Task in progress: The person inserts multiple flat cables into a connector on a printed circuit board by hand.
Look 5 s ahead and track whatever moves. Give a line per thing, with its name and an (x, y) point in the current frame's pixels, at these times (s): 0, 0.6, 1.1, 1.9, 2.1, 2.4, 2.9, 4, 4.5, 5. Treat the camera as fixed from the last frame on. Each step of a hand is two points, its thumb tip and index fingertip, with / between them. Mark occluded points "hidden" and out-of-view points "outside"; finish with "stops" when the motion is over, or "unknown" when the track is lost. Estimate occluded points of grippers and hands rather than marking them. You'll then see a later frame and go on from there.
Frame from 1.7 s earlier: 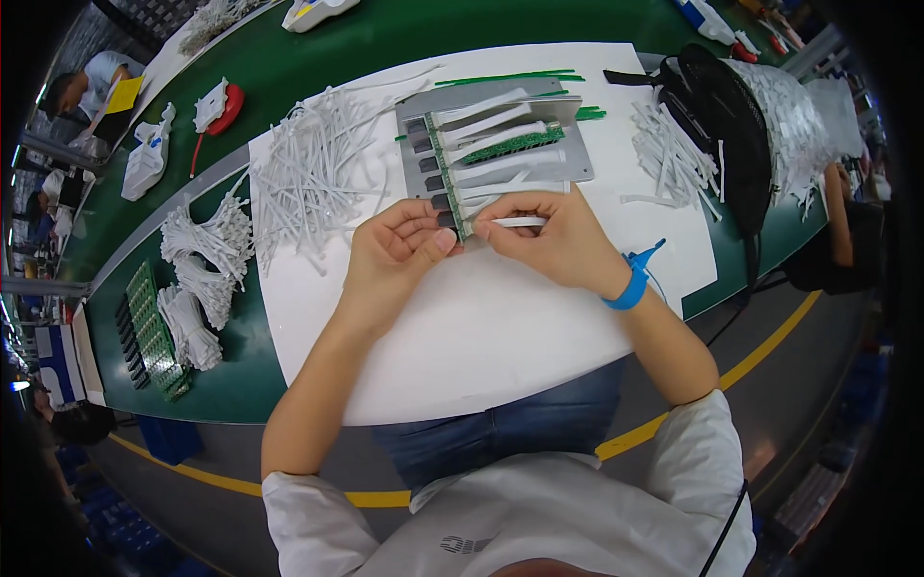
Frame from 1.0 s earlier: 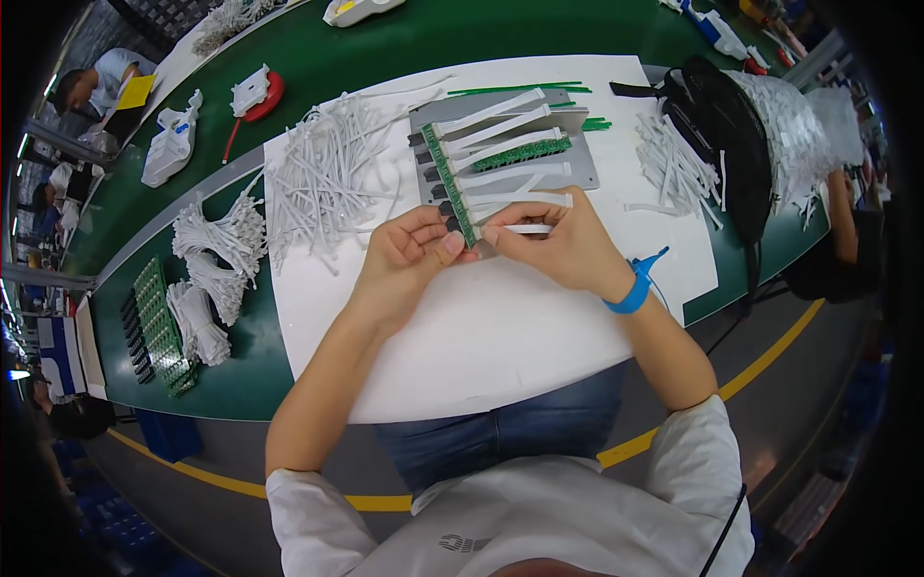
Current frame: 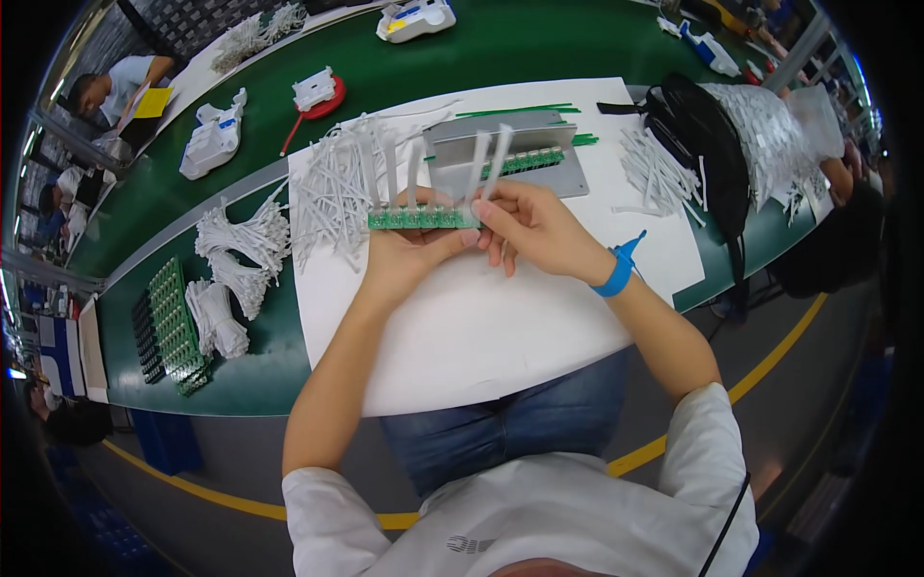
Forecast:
green circuit board strip with white cables attached: (422, 219) (441, 211) (451, 223) (445, 236) (445, 236) (443, 232) (438, 226) (453, 253) (447, 247) (445, 227)
bunch of small circuit board pieces with white cables: hidden hidden hidden hidden hidden hidden (522, 261) (522, 290) stops
left hand: (463, 236)/(442, 195) (438, 233)/(442, 200) (449, 248)/(460, 199) (465, 251)/(447, 233) (466, 253)/(446, 234) (449, 247)/(439, 232) (458, 237)/(447, 220) (472, 260)/(462, 251) (467, 265)/(455, 239) (456, 231)/(465, 201)
right hand: (483, 210)/(471, 201) (486, 214)/(478, 198) (489, 226)/(473, 210) (483, 239)/(465, 217) (483, 238)/(468, 215) (479, 238)/(466, 218) (531, 231)/(507, 218) (492, 260)/(497, 250) (520, 236)/(510, 224) (525, 222)/(499, 206)

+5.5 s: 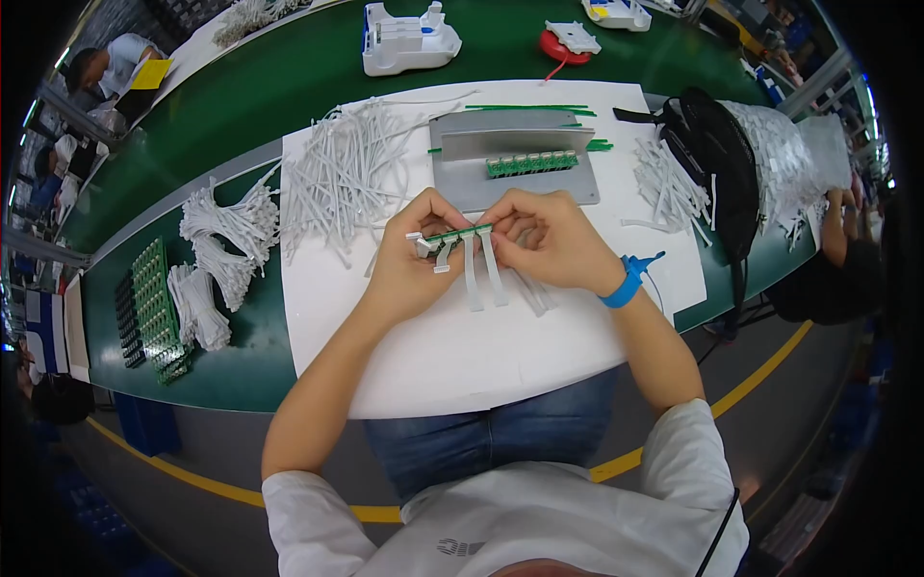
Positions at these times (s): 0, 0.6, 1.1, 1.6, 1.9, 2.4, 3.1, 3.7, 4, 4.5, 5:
green circuit board strip with white cables attached: (455, 237) (460, 248) (429, 213) (471, 237) (470, 239) (442, 217) (482, 242) (449, 227) (445, 218) (470, 237) (475, 252)
left hand: (471, 245)/(459, 229) (480, 254)/(463, 238) (445, 215)/(445, 188) (480, 256)/(483, 220) (480, 253)/(471, 229) (455, 220)/(460, 183) (472, 269)/(496, 206) (440, 235)/(447, 204) (445, 226)/(460, 201) (459, 242)/(466, 187) (467, 258)/(490, 199)
right hand: (496, 243)/(491, 226) (493, 262)/(506, 245) (524, 238)/(507, 221) (504, 251)/(502, 235) (498, 255)/(499, 241) (531, 242)/(506, 220) (502, 260)/(491, 240) (498, 245)/(489, 227) (527, 253)/(506, 232) (490, 255)/(479, 232) (487, 269)/(486, 256)

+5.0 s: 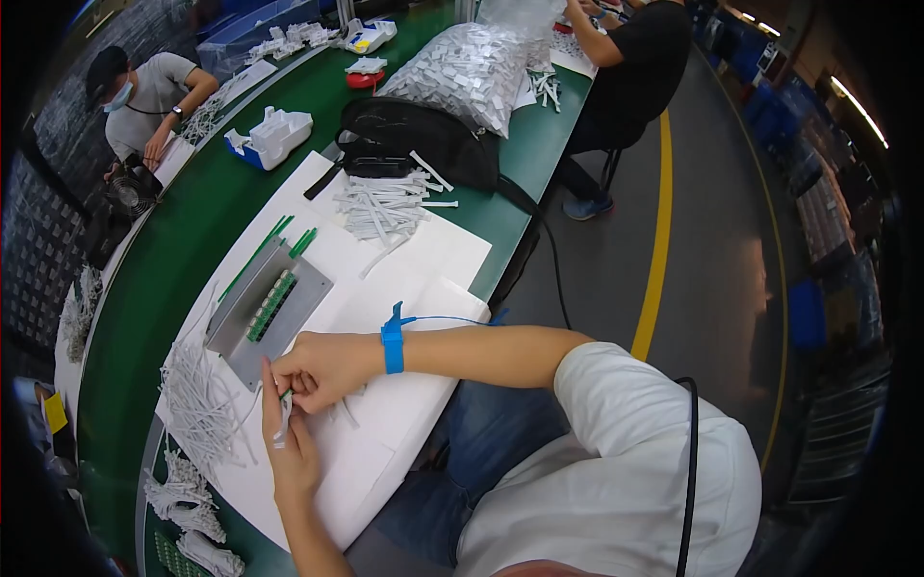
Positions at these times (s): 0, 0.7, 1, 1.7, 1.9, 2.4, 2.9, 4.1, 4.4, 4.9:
bunch of small circuit board pieces with white cables: (344, 413) (312, 393) (311, 384) (359, 320) (528, 150) (540, 78) (548, 83) stops
green circuit board strip with connectors: (271, 306) (271, 306) (271, 306) (271, 306) (271, 306) (271, 306) (271, 306) (271, 314) (294, 370) (300, 380)
left hand: (286, 407)/(261, 361) (300, 412)/(244, 360) (271, 413)/(221, 365) (252, 416)/(232, 384) (256, 421)/(244, 392) (258, 425)/(249, 399) (260, 416)/(247, 394) (279, 379)/(246, 355) (300, 387)/(262, 359) (304, 395)/(287, 374)
right hand: (303, 403)/(296, 396) (316, 366)/(280, 352) (322, 392)/(348, 337) (393, 335)/(379, 308) (529, 177)/(532, 161) (535, 75)/(557, 78) (599, 56)/(594, 56) (309, 310)/(296, 297) (318, 358)/(300, 351) (378, 209)/(397, 196)

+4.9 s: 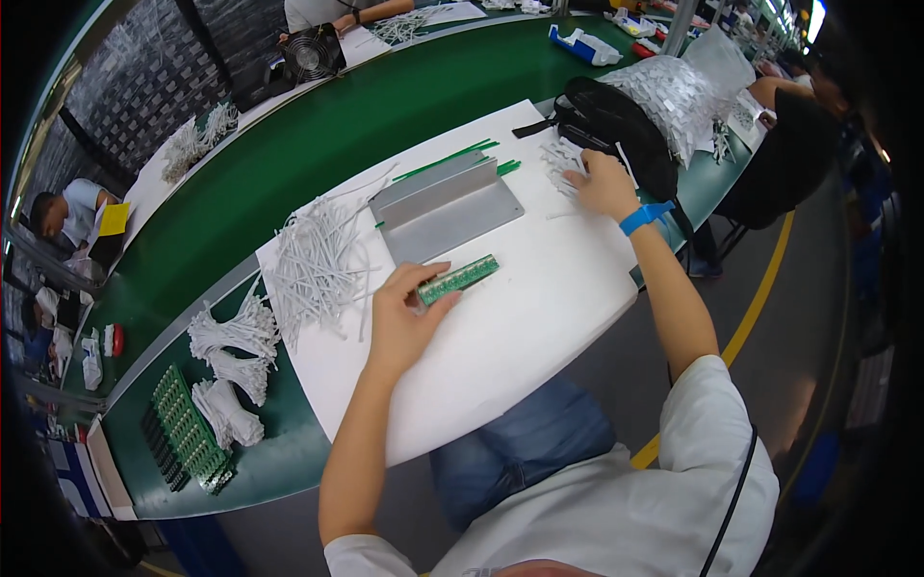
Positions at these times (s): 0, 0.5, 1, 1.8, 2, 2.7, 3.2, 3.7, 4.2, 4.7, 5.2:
green circuit board strip with connectors: (458, 280) (392, 297) (375, 292) (377, 298) (377, 300) (385, 300) (393, 300) (393, 300) (399, 294) (411, 292) (416, 296)
bunch of white flat cables: (569, 162) (550, 147) (426, 256) (425, 265) (425, 271) (425, 266) (569, 201) (469, 221) (435, 241) (445, 235) (447, 237)
left hand: (453, 295)/(447, 269) (365, 258)/(390, 254) (407, 268)/(404, 264) (407, 278)/(403, 265) (410, 273)/(409, 265) (412, 269)/(406, 252) (383, 271)/(394, 250) (408, 269)/(412, 258) (378, 264)/(398, 263) (393, 268)/(400, 261) (395, 273)/(402, 264)
right hand: (571, 174)/(589, 172) (541, 155)/(542, 162) (418, 269)/(423, 276) (422, 274)/(429, 298) (423, 280)/(429, 308) (423, 262)/(431, 290) (563, 220)/(568, 202) (459, 235)/(469, 242) (418, 259)/(421, 259) (425, 259)/(425, 259) (431, 264)/(428, 264)

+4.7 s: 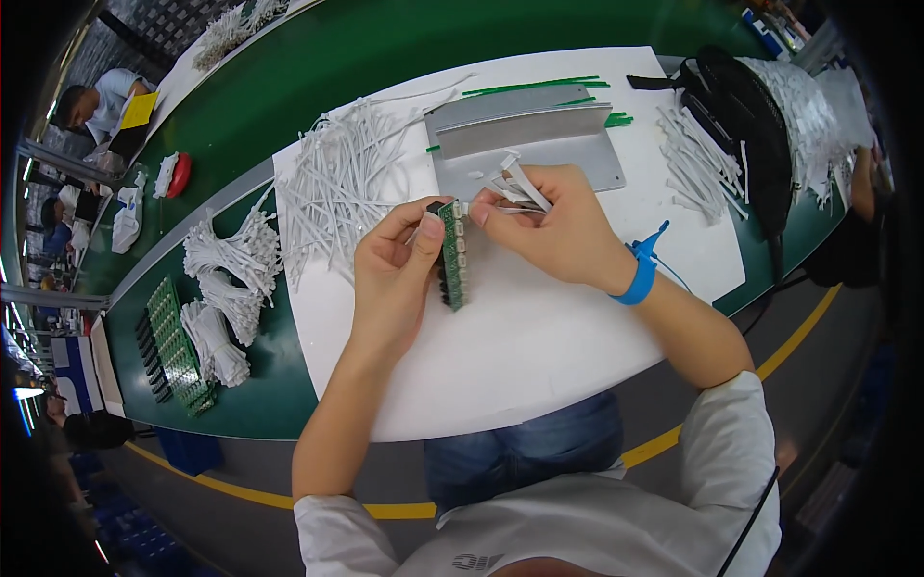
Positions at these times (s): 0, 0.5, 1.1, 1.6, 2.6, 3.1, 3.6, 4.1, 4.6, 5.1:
green circuit board strip with connectors: (452, 255) (458, 265) (458, 280) (468, 286) (475, 277) (465, 277) (471, 285) (465, 274) (462, 268) (471, 276)
left hand: (435, 217)/(448, 207) (437, 225)/(449, 212) (444, 236)/(457, 227) (450, 239)/(467, 231) (449, 234)/(460, 220) (452, 231)/(455, 219) (457, 236)/(466, 228) (442, 225)/(455, 220) (443, 221)/(454, 214) (448, 228)/(465, 222)
right hand: (483, 216)/(482, 213) (489, 225)/(484, 222) (486, 238)/(485, 234) (490, 241)/(493, 239) (488, 228)/(492, 225) (489, 223)/(490, 224) (495, 234)/(496, 231) (483, 221)/(487, 219) (490, 219)/(493, 217) (490, 224)/(492, 219)

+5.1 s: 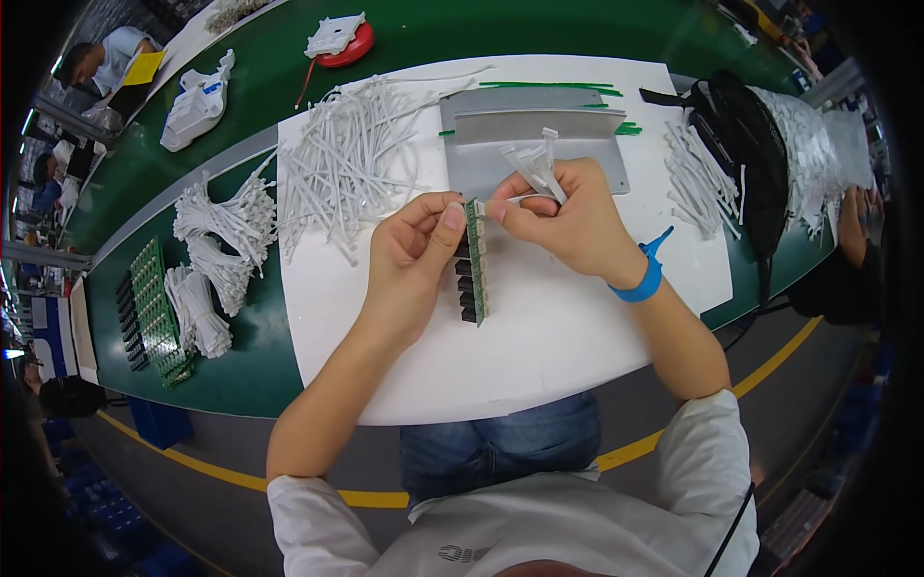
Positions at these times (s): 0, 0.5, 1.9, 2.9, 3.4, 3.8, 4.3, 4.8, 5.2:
green circuit board strip with connectors: (474, 263) (471, 265) (475, 264) (428, 254) (467, 250) (442, 264) (450, 242) (464, 241) (493, 247)
bunch of white flat cables: (536, 170) (534, 171) (519, 189) (510, 190) (532, 183) (525, 195) (515, 201) (528, 188) (532, 180)
left hand: (457, 211)/(472, 208) (455, 212)/(472, 210) (462, 212)/(476, 211) (411, 191)/(418, 195) (425, 191)/(451, 203) (481, 214)/(470, 222) (503, 243)/(492, 223) (526, 243)/(497, 198) (530, 233)/(515, 184)
right hand: (499, 213)/(500, 208) (497, 212)/(498, 209) (493, 212)/(500, 215) (492, 196)/(500, 214) (517, 155)/(491, 173) (516, 155)/(476, 171) (506, 165)/(456, 184) (547, 145)/(513, 163) (528, 156)/(497, 182)

